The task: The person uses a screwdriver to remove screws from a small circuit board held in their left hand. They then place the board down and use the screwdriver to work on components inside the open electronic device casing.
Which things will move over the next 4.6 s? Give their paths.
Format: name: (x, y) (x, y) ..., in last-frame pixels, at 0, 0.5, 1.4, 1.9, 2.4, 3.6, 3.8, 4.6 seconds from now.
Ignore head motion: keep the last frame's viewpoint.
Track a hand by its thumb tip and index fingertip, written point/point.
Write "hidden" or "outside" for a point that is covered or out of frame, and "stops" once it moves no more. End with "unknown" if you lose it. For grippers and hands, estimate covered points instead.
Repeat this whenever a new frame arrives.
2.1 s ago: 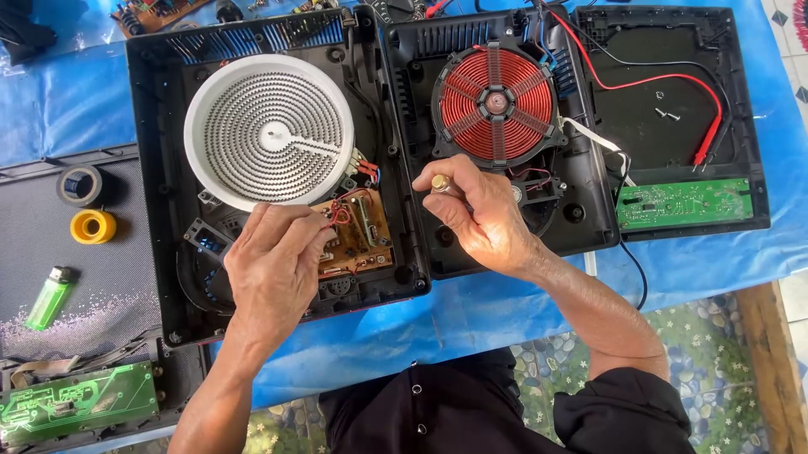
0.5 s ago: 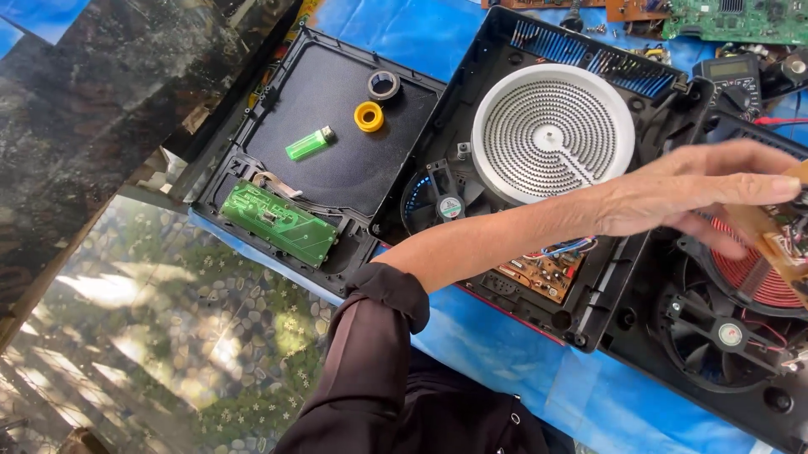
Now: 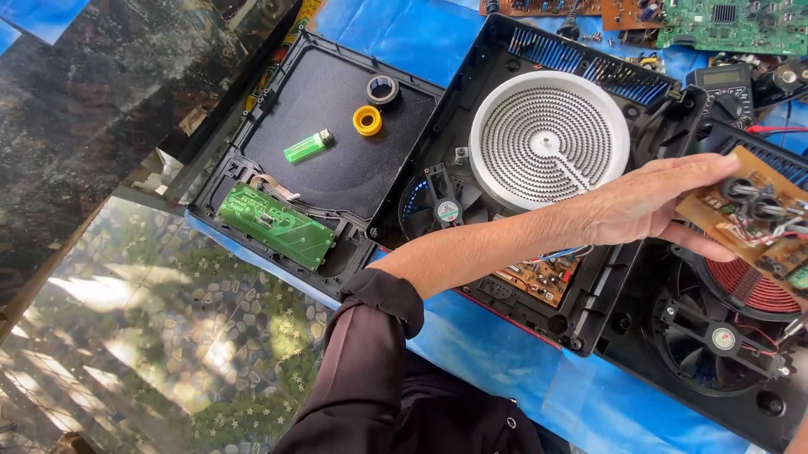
small brown circuit board with red wires: (757, 218) (725, 186) (695, 146) (691, 151) (702, 172) (699, 198) (685, 168) (645, 154)
clear screwdriver with brass cap: hidden (781, 322) hidden hidden outside outside outside (802, 203)
left hand: (731, 165)/(760, 192) (690, 166)/(712, 162) (655, 140)/(675, 137) (651, 147)/(670, 135) (666, 166)/(685, 152) (635, 117)/(648, 117) (633, 112)/(665, 126) (620, 96)/(686, 120)

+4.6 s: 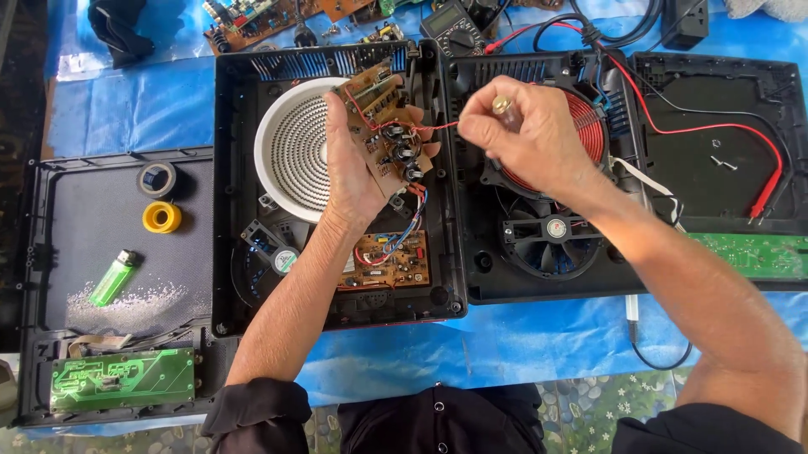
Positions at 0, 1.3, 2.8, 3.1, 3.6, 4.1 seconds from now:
small brown circuit board with red wires: (388, 130) (407, 146) (408, 136) (420, 148) stops
clear screwdriver with brass cap: (508, 113) (468, 145) (474, 142) (483, 144) (487, 148) (499, 164)
left hand: (328, 97)/(400, 85) (381, 103)/(413, 95) (385, 122)/(408, 91) (430, 113)/(433, 88) (443, 136)/(448, 109) (449, 144)/(454, 117)
right hand: (462, 123)/(469, 122) (437, 139)/(442, 140) (439, 128)/(445, 140) (442, 139)/(443, 135) (448, 136)/(450, 135) (452, 148)/(455, 143)

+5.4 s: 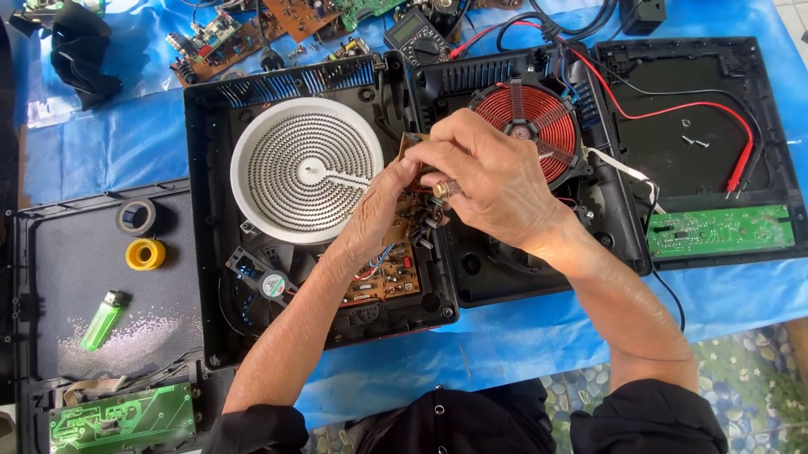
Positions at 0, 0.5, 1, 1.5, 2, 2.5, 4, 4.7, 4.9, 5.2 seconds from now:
small brown circuit board with red wires: (417, 195) (423, 207) (433, 212) (437, 211) (437, 212) (440, 213) (434, 193) (434, 198) stops
clear screwdriver with brass cap: (462, 184) (478, 174) (490, 177) (493, 170) (519, 159) (520, 154) (493, 161) (497, 168) stops
left hand: (419, 156)/(446, 145) (427, 161)/(452, 151) (467, 178)/(473, 178) (462, 180)/(475, 175) (453, 181)/(469, 173) (457, 184)/(454, 152) (424, 169)/(441, 128) (424, 168)/(440, 139) (423, 168)/(442, 148) (432, 163)/(433, 138)
right hand: (423, 169)/(414, 154) (437, 161)/(434, 161) (443, 162)/(443, 168) (451, 167)/(457, 168) (445, 171)/(454, 173) (450, 161)/(464, 167) (456, 166)/(469, 179) (465, 174)/(473, 186) (473, 175)/(482, 192) (459, 186)/(482, 149)

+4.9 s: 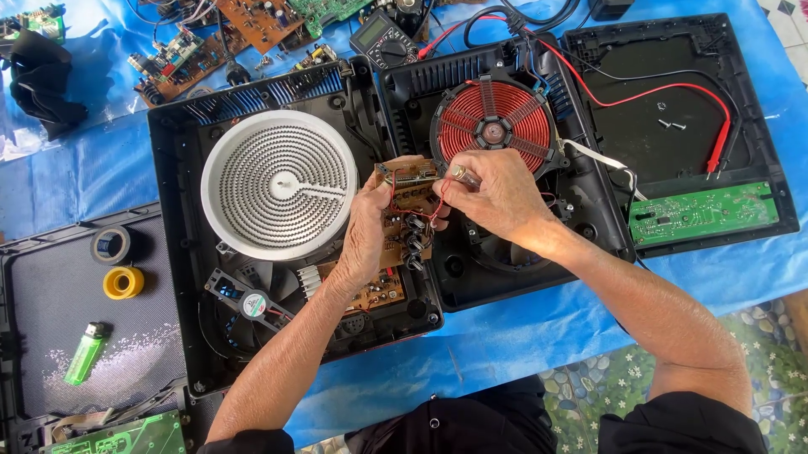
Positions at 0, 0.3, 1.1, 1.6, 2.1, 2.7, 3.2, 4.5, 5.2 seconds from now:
small brown circuit board with red wires: (408, 212) (410, 212) (404, 216) (405, 221) (410, 214) (413, 210) (419, 211) stops
clear screwdriver with brass cap: (465, 177) (467, 174) (460, 207) (450, 233) (454, 224) (454, 211) (518, 193) (470, 253) (476, 246)
left hand: (389, 182)/(411, 158) (398, 175)/(402, 148) (388, 199)/(421, 153) (388, 203)/(423, 154) (398, 207)/(421, 151) (424, 222)/(415, 156) (390, 193)/(436, 164) (422, 199)/(461, 185) (431, 236)/(445, 176)
right hand: (444, 183)/(453, 199) (430, 196)/(449, 156) (422, 199)/(421, 183) (420, 201)/(415, 189) (429, 191)/(426, 187) (427, 182)/(433, 183) (479, 179)/(479, 166) (465, 268)/(466, 256) (486, 256)/(481, 251)

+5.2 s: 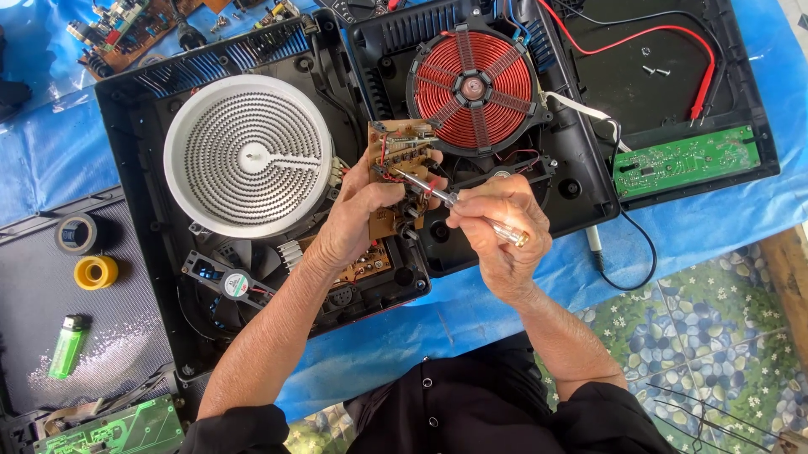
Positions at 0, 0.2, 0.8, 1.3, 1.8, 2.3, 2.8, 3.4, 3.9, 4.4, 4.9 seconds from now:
small brown circuit board with red wires: (398, 179) (399, 179) (404, 182) (403, 173) (411, 174) (416, 180) (415, 184) (412, 182) (418, 184) stops
clear screwdriver with brass cap: (457, 206) (504, 211) (474, 224) (498, 221) (489, 211) (485, 206) (485, 201) (498, 205) (516, 204) (511, 207) (501, 205)
left hand: (410, 199)/(421, 133) (406, 194)/(415, 128) (398, 180)/(428, 132) (374, 152)/(425, 128) (367, 148)/(417, 126) (376, 161)/(404, 133) (377, 159)/(404, 131) (364, 159)/(397, 134) (362, 161)/(399, 137) stops
right hand: (468, 216)/(463, 211) (515, 229)/(505, 218) (469, 236)/(467, 225) (504, 233)/(498, 222) (447, 196)/(453, 178) (446, 189)/(450, 184) (439, 186)/(448, 182) (460, 183)/(457, 176) (467, 182)/(440, 177) (444, 198)/(440, 181) (448, 189)/(443, 184)

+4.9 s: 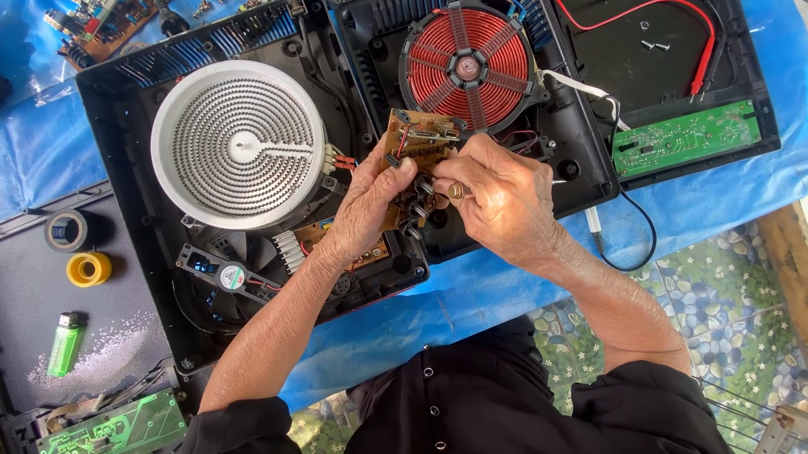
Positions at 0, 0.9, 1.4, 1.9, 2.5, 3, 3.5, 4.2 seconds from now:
small brown circuit board with red wires: (415, 170) (404, 165) (405, 167) (394, 166) (390, 164) (395, 163) (395, 163) (409, 175)
clear screwdriver with brass cap: (499, 188) (491, 202) (462, 212) (523, 210) (490, 186) (493, 208) (470, 213) (475, 205)
left hand: (355, 152)/(395, 126) (365, 154)/(388, 120) (385, 154)/(401, 113) (374, 149)/(420, 125) (387, 155)/(421, 114) (411, 161)/(433, 118) (428, 166)/(436, 123) (443, 174)/(433, 129)
right hand: (444, 174)/(438, 169) (443, 180)/(428, 170) (431, 183)/(424, 167) (475, 176)/(487, 172) (448, 167)/(451, 154) (450, 191)/(424, 172) (440, 192)/(419, 171) (431, 187)/(427, 184)

